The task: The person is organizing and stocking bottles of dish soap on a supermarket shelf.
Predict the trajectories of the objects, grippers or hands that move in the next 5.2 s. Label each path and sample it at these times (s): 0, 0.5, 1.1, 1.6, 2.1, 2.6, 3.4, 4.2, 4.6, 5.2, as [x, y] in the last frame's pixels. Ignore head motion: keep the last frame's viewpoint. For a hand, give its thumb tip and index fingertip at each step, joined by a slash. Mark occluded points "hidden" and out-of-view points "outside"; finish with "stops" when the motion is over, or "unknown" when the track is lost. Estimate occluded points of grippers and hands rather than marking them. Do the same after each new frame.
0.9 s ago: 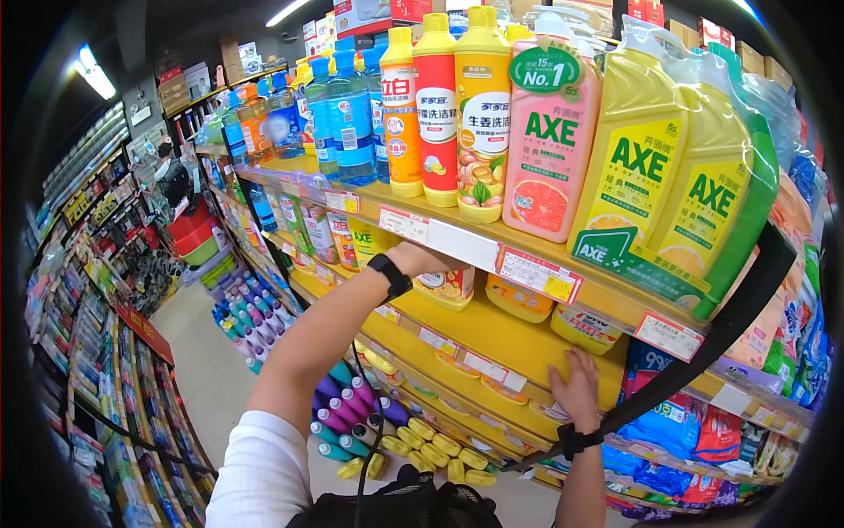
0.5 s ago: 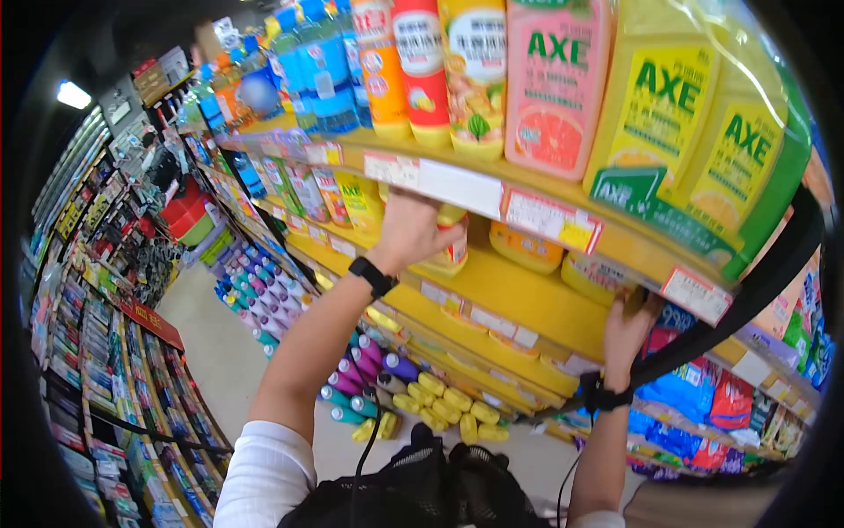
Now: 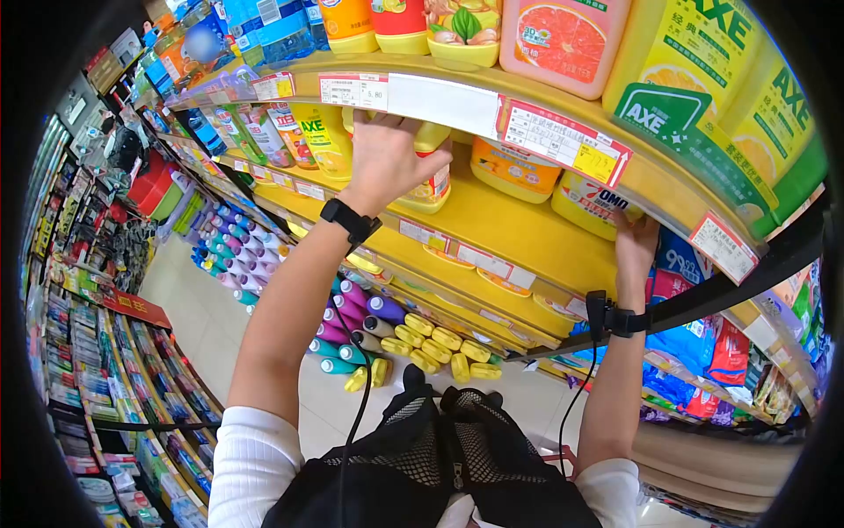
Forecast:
yellow dish soap jug with red and white label: [422, 176] [425, 173] [445, 179] [569, 216] [585, 211] [589, 209] [595, 206] stops
yellow OMO dish soap jug: [593, 205] [537, 179] [511, 172] stops
orange-label dish soap jug: [514, 170] [466, 155] [435, 146] stops
left hand: [443, 144]/[434, 107] [446, 143]/[436, 104] [465, 147]/[454, 107] [629, 232]/[632, 200] [666, 219]/[664, 205] [633, 237]/[636, 209] [402, 217]/[394, 192] [405, 222]/[397, 196] stops
right hand: [614, 205]/[637, 194] [548, 191]/[578, 171] [534, 241]/[570, 213] [564, 270]/[605, 240] [606, 245]/[636, 225] [603, 249]/[630, 234] [606, 243]/[620, 244] [592, 245]/[593, 259] stops

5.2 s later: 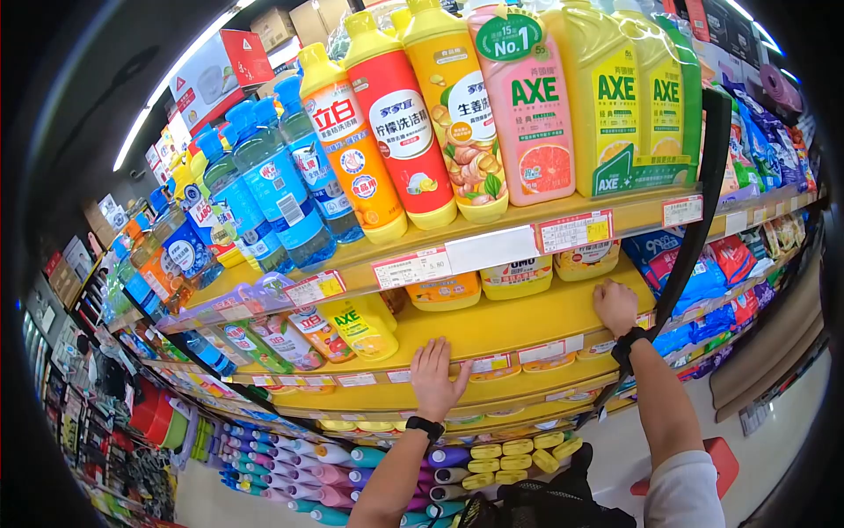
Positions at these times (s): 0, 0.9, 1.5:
left hand: [468, 361]/[447, 344] [476, 307]/[455, 277] [471, 256]/[468, 232]

